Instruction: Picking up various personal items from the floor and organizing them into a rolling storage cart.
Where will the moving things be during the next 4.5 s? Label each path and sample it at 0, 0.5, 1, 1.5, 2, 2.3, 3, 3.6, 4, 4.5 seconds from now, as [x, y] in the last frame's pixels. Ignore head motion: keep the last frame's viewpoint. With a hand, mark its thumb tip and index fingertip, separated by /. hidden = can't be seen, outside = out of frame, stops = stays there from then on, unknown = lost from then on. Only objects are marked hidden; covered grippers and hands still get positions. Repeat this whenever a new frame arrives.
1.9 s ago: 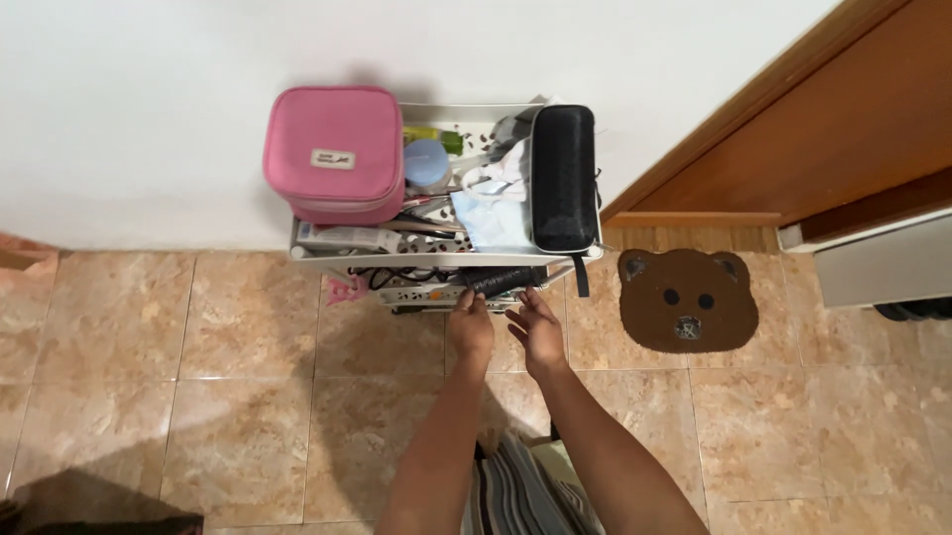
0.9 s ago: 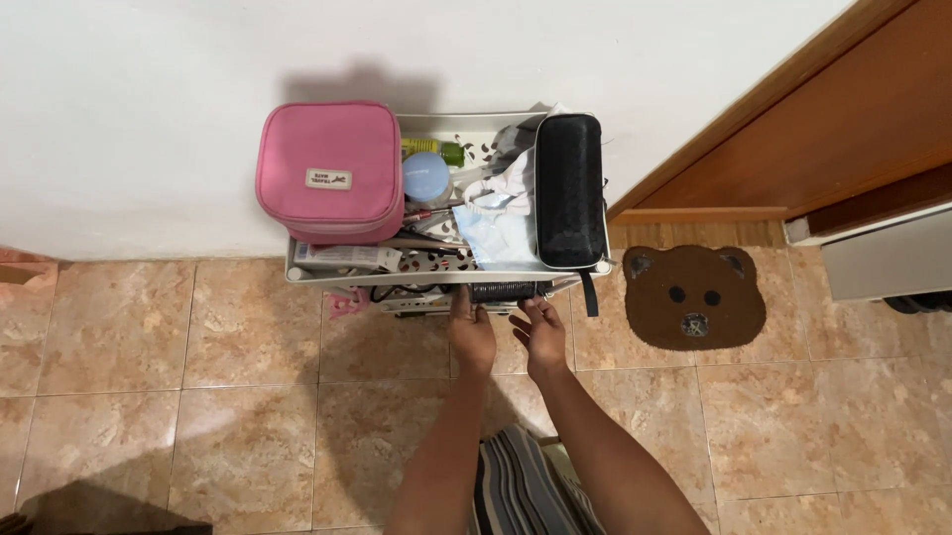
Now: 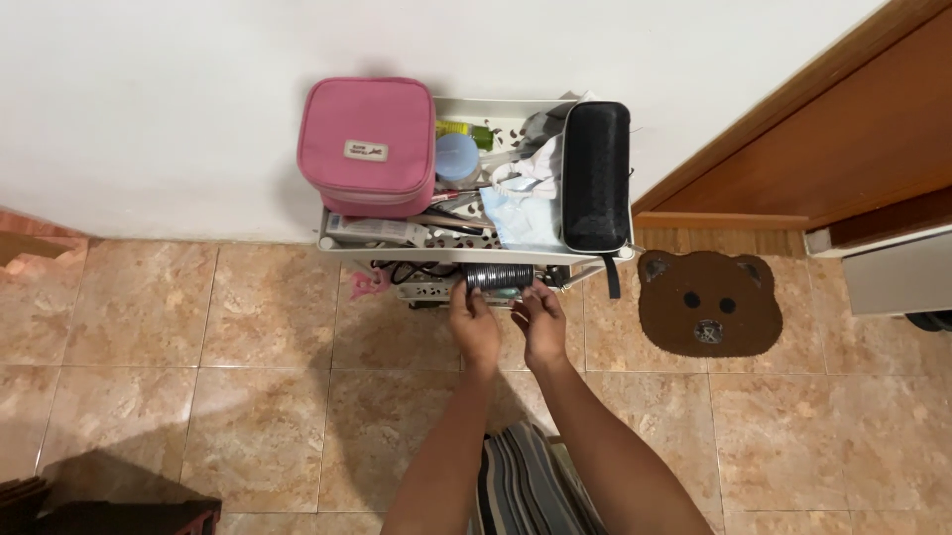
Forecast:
left hand: [477, 290]/[471, 275] [473, 286]/[457, 265] [512, 305]/[505, 284] [678, 357]/[681, 348] [868, 521]/[860, 512] outside outside outside outside outside
right hand: [527, 293]/[528, 281] [512, 296]/[523, 269] [567, 326]/[568, 309] [746, 425]/[742, 403] outside outside outside outside outside outside

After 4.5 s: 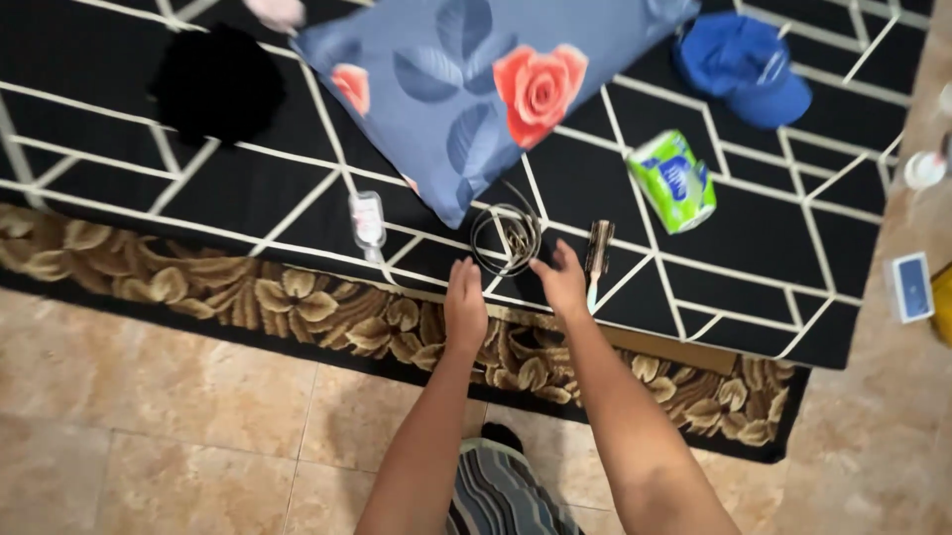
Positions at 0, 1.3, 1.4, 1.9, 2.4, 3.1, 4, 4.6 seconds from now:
coiled belt: [506, 236] [786, 448] [837, 516] outside outside outside outside outside
left hand: [475, 269]/[469, 256] [748, 464]/[744, 412] [797, 525]/[810, 475] outside outside outside outside outside
right hand: [532, 262]/[560, 240] [773, 482]/[797, 470] outside/[835, 533] outside outside outside outside outside

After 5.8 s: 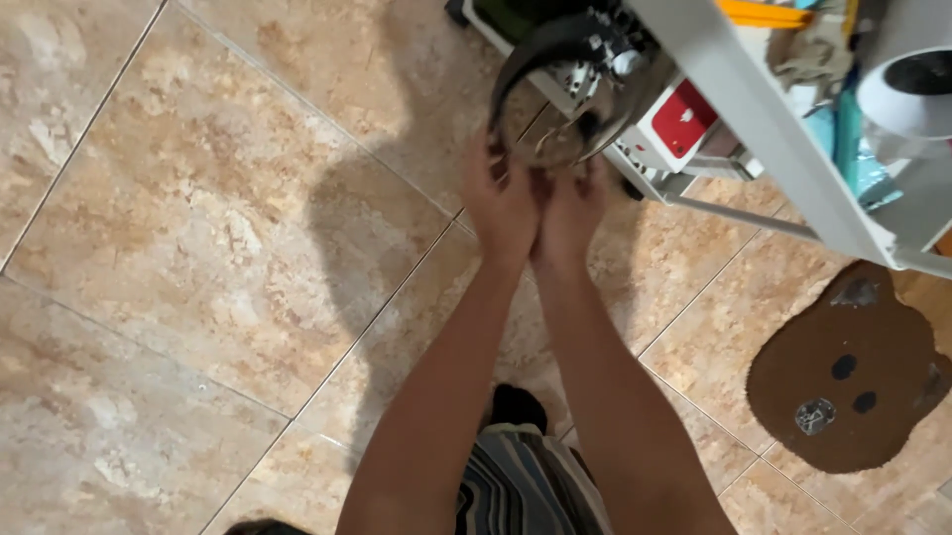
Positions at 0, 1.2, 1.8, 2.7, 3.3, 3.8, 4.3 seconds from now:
left hand: [511, 154]/[484, 120] [238, 492]/[219, 451] outside outside outside outside outside
right hand: [557, 156]/[574, 131] [396, 373]/[396, 331] outside outside outside outside outside

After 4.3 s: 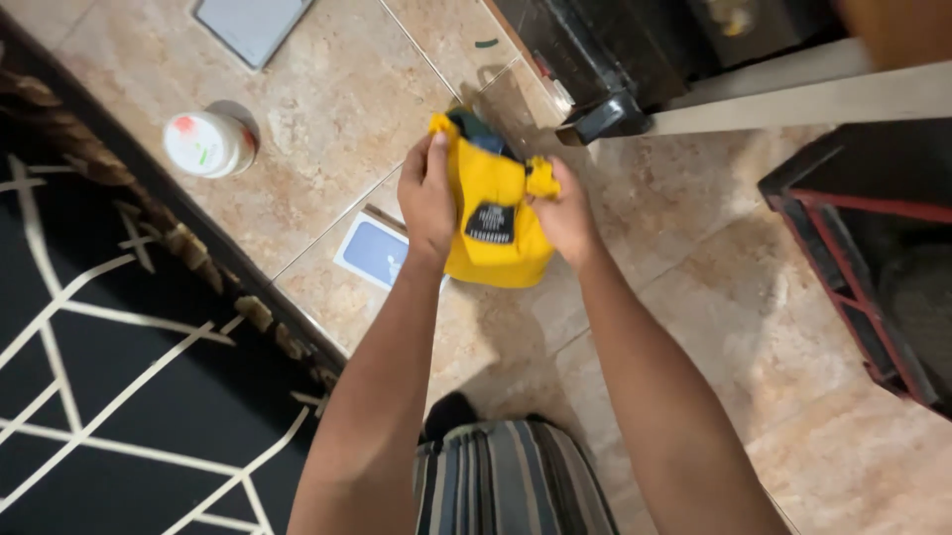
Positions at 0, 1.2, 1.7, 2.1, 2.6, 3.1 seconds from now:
yellow drawstring pouch: [494, 208] [608, 329] [710, 390] [746, 475] outside outside
left hand: [438, 138]/[440, 134] [803, 387]/[720, 336] outside/[948, 416] outside/[931, 498] outside outside
right hand: [526, 191]/[532, 160] [769, 407]/[768, 383] outside outside outside outside

